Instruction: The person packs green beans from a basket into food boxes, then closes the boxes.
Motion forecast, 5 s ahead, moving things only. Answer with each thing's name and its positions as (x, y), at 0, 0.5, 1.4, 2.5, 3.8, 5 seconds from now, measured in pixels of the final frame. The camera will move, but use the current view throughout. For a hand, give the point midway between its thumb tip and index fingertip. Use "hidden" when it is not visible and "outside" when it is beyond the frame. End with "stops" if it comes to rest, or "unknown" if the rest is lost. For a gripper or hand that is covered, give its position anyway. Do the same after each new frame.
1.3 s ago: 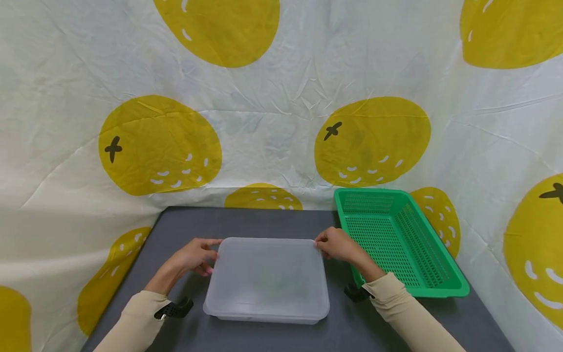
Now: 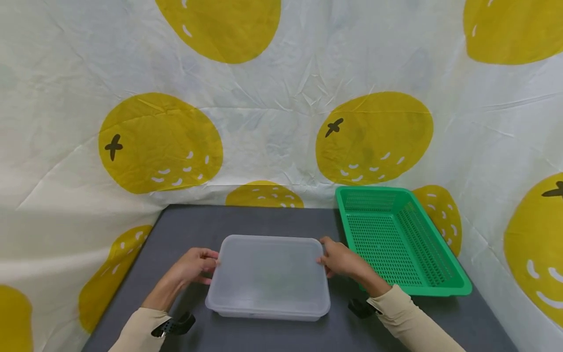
left hand: (225, 262) (222, 279) (219, 278) (252, 236) (263, 260) unknown
right hand: (324, 251) (326, 268) (323, 270) (293, 241) (280, 262) (286, 261)

